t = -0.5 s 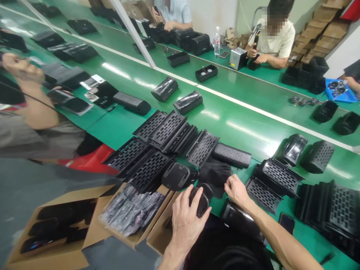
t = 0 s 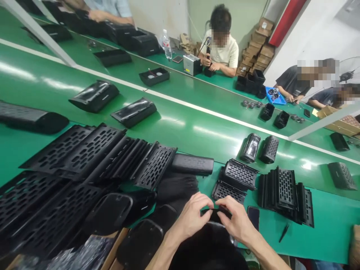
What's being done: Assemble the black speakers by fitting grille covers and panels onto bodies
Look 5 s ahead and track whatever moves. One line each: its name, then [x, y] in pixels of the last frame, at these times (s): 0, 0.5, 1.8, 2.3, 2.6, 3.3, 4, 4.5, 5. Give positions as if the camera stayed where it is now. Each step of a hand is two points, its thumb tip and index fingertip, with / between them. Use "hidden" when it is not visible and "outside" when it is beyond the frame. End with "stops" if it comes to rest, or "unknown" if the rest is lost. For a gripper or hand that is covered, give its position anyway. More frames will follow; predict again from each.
black speaker body: [250, 148] [250, 148] [250, 148] [250, 148] [250, 148] [250, 148] [250, 148] [263, 153] [251, 147]
black perforated grille cover: [241, 175] [245, 174] [244, 195] [243, 198] [242, 199] [243, 204] [242, 208] [223, 196] [207, 185]
black mesh fabric sheet: [215, 213] [243, 179] [247, 196] [246, 200] [245, 201] [246, 206] [245, 209] [225, 196] [207, 184]
left hand: [208, 209]/[215, 209] [240, 167]/[240, 168] [229, 178]/[222, 181] [228, 181]/[223, 182] [225, 183]/[220, 181] [223, 189]/[222, 183] [223, 179]/[231, 191] unknown
right hand: [222, 212]/[214, 205] [248, 175]/[250, 176] [262, 188]/[261, 199] [263, 192]/[262, 199] [261, 193]/[261, 199] [264, 198]/[263, 202] [263, 189]/[258, 197] [263, 143]/[266, 143] [251, 142]/[253, 143]

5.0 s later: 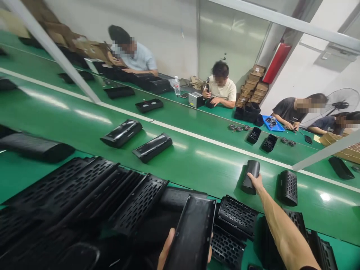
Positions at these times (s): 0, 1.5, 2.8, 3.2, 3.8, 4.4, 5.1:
black speaker body: [251, 177] [232, 225] [245, 255] [238, 234] [236, 259] [238, 264] [239, 266]
black perforated grille cover: [192, 234] [221, 229] [241, 257] [235, 248] outside outside outside
left hand: [176, 225]/[209, 232] [212, 246]/[232, 203] [195, 254]/[207, 193] [203, 262]/[207, 194] outside/[205, 213] outside/[207, 214] [208, 262]/[211, 214]
right hand: [250, 172]/[252, 172] [230, 234]/[239, 182] outside/[302, 232] [243, 260]/[252, 215] outside/[266, 220] outside/[270, 240] outside/[265, 245]

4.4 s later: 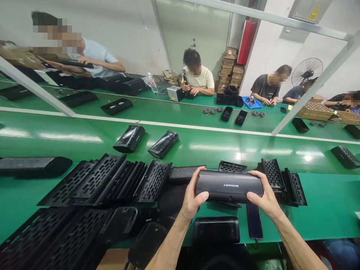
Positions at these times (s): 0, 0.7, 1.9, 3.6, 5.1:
black speaker body: [229, 187] [232, 192] [231, 205] [245, 147] [245, 147]
black perforated grille cover: [229, 200] [232, 205] [231, 202] [246, 145] [246, 145]
black mesh fabric sheet: [171, 200] [171, 200] [171, 200] [171, 200] [209, 201]
left hand: [206, 193]/[204, 168] [211, 191]/[209, 171] [210, 194]/[211, 179] [203, 203]/[204, 205] [168, 232]/[160, 218]
right hand: [248, 193]/[251, 173] [249, 195]/[250, 180] [255, 208]/[250, 195] unknown

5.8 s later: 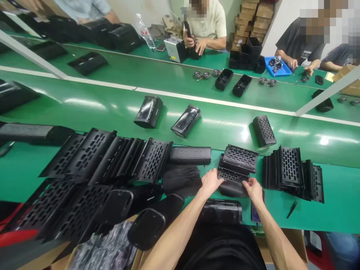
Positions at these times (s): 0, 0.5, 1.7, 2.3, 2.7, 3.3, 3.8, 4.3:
black perforated grille cover: [233, 177] [234, 182] [230, 195] [230, 194] [230, 194] [230, 193] [230, 199] [230, 206]
black mesh fabric sheet: [233, 187] [234, 190] [230, 196] [230, 196] [230, 195] [230, 193] [230, 199] [230, 206]
left hand: [223, 180]/[218, 174] [221, 179]/[217, 175] [215, 182]/[215, 183] [214, 181]/[216, 181] [215, 180]/[216, 181] [213, 178]/[214, 179] [209, 184]/[214, 180] [203, 191]/[210, 187]
right hand: [244, 180]/[247, 180] [248, 182]/[246, 186] [249, 184]/[246, 189] [248, 183]/[248, 185] [248, 183]/[248, 185] [248, 182]/[248, 185] [252, 185]/[250, 182] [257, 190]/[255, 186]

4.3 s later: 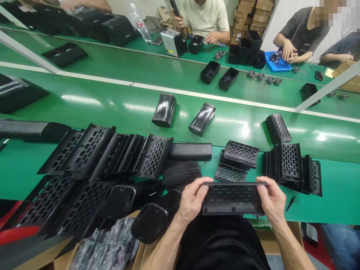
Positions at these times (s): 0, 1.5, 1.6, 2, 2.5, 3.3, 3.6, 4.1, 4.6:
black speaker body: [202, 119] [202, 119] [202, 119] [202, 119] [202, 119] [208, 119] [213, 125] [236, 157] [158, 253]
black perforated grille cover: [233, 199] [230, 189] [230, 189] [231, 190] [233, 199] [200, 175] [202, 177] [205, 181] [212, 186]
black mesh fabric sheet: [233, 200] [229, 190] [229, 190] [231, 191] [233, 200] [201, 176] [202, 178] [205, 181] hidden
left hand: [206, 185]/[212, 181] [214, 174]/[217, 178] [213, 175]/[217, 178] [207, 177]/[213, 175] [193, 176]/[214, 187] [182, 173]/[210, 172] unknown
right hand: [259, 184]/[256, 180] [237, 176]/[233, 177] [238, 178]/[234, 175] [253, 181]/[247, 178] [256, 182]/[248, 186] [215, 114]/[216, 116] unknown

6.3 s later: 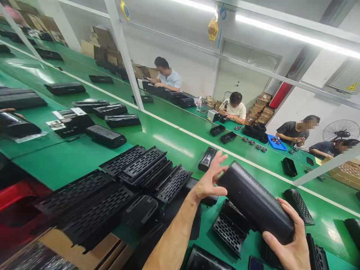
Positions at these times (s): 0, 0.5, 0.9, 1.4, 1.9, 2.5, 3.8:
black speaker body: [256, 202] [256, 209] [268, 206] [247, 211] [251, 215] [249, 219] [243, 230]
black perforated grille cover: [251, 212] [259, 195] [254, 206] [248, 220] [242, 235] [241, 240] [236, 255]
left hand: [227, 195]/[225, 156] [230, 205]/[234, 169] [230, 193]/[239, 182] [236, 225]/[231, 185] [222, 220]/[223, 187] [222, 220]/[224, 192] [221, 228]/[221, 203]
right hand: [265, 227]/[279, 207] [274, 234]/[282, 206] unknown

